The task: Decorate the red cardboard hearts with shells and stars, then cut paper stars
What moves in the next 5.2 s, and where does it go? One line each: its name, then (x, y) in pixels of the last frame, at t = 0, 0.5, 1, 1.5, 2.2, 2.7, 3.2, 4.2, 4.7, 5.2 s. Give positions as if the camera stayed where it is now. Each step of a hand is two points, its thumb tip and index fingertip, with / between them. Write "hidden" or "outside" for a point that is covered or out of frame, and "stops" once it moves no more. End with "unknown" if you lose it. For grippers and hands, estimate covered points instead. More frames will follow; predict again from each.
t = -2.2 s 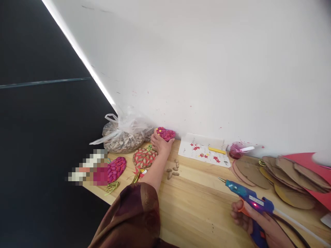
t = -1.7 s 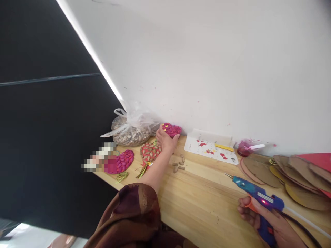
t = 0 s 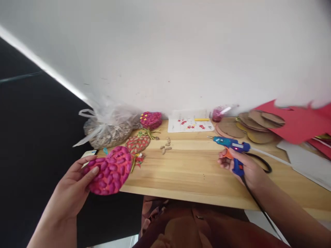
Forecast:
blue hot glue gun: (234, 145) (240, 145) (235, 144) (233, 145) (232, 145) (221, 152) (222, 152) (222, 150) (222, 149) (225, 148)
pink shell heart with teal loop and tassel: (110, 171) (198, 162) (198, 158) (200, 154) (200, 153) (197, 156) (196, 156) (196, 156) (196, 156) (197, 160)
left hand: (106, 168)/(101, 159) (189, 157)/(187, 150) (196, 175)/(195, 152) (203, 170)/(202, 153) (196, 171)/(196, 167) (194, 173)/(195, 177) (181, 169)/(181, 168) (190, 177)/(194, 172) (181, 157)/(184, 151) (186, 165)/(190, 143)
right hand: (229, 150)/(225, 154) (236, 148)/(230, 153) (232, 148)/(227, 154) (229, 149)/(224, 155) (226, 149)/(223, 155) (215, 157)/(209, 152) (217, 156)/(213, 159) (216, 156)/(213, 159) (218, 155)/(213, 160) (221, 152)/(215, 158)

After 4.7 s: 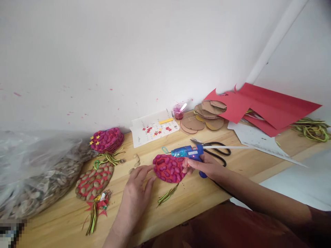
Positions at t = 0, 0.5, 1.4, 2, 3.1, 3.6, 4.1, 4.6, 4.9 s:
blue hot glue gun: (190, 152) (192, 150) (190, 143) (189, 133) (191, 133) stops
left hand: (154, 178)/(155, 168) (164, 180)/(161, 154) (151, 161)/(155, 160) (147, 158)/(148, 154) (153, 133)/(154, 136) (167, 129)/(169, 128) (162, 128)/(163, 129) (148, 127)/(148, 128) (140, 132)/(142, 133)
right hand: (188, 162)/(186, 167) (190, 157)/(187, 164) (189, 151)/(186, 158) (185, 140)/(184, 146) (186, 140)/(185, 146) (190, 136)/(188, 142) stops

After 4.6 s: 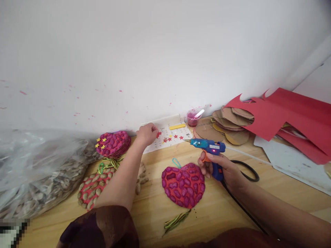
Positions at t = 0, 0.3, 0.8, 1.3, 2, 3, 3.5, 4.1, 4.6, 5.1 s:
blue hot glue gun: (210, 147) (210, 146) (209, 147) (212, 146) (211, 146) (209, 147) (214, 145) (213, 145) (209, 148) (195, 166)
small red paper star: hidden hidden hidden hidden hidden hidden hidden (181, 138) (168, 150) (162, 170)
left hand: (156, 132)/(157, 132) (148, 137)/(149, 137) (152, 135)/(151, 133) (171, 135)/(172, 135) (173, 135)/(173, 135) (152, 139)/(151, 137) (176, 137)/(176, 138) (178, 137)/(178, 139) (168, 151)/(163, 153) (161, 172)/(160, 171)
right hand: (206, 154)/(202, 160) (205, 154)/(201, 160) (205, 155)/(201, 160) (206, 154)/(203, 159) (206, 155)/(202, 159) (205, 154)/(202, 160) (209, 152)/(205, 156) (208, 152)/(204, 157) (205, 156)/(202, 162) (191, 175)/(190, 178)

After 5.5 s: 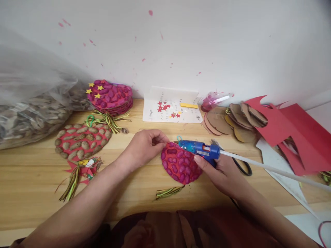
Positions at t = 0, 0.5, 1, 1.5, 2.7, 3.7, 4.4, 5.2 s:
blue hot glue gun: (201, 149) (201, 151) (200, 152) (199, 152) (199, 152) (199, 154) (213, 140) (210, 141)
left hand: (166, 146)/(168, 146) (167, 146)/(170, 136) (168, 146)/(169, 135) (168, 146)/(171, 140) (167, 146)/(171, 146) (169, 144)/(170, 140) (171, 142)/(169, 134) (171, 141)/(168, 133)
right hand: (196, 158)/(194, 160) (197, 159)/(194, 162) (196, 160)/(195, 165) (195, 159)/(197, 165) (196, 160)/(200, 167) (195, 161)/(197, 165) (208, 143)/(200, 152) (205, 143)/(198, 152)

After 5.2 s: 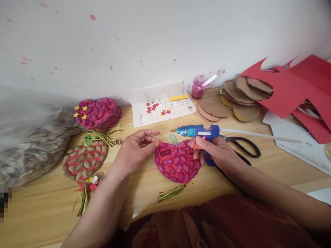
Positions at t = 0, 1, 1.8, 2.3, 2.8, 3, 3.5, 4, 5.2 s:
left hand: (161, 143)/(158, 134) (162, 146)/(162, 138) (154, 157)/(164, 156) (153, 169)/(165, 162) (152, 169)/(166, 161) (151, 169)/(166, 162) (150, 168)/(165, 159) (152, 167)/(166, 161) (152, 162)/(163, 158)

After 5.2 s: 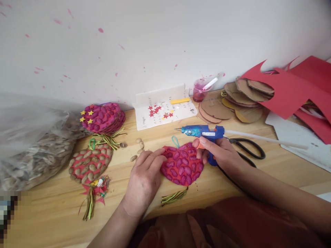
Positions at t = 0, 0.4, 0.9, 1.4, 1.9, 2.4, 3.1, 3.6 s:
left hand: (156, 164)/(167, 161) (161, 164)/(170, 160) (161, 166)/(170, 160) (158, 163)/(168, 156) (158, 161)/(169, 157) (156, 160)/(165, 151) (159, 162)/(169, 151) (152, 154)/(154, 151)

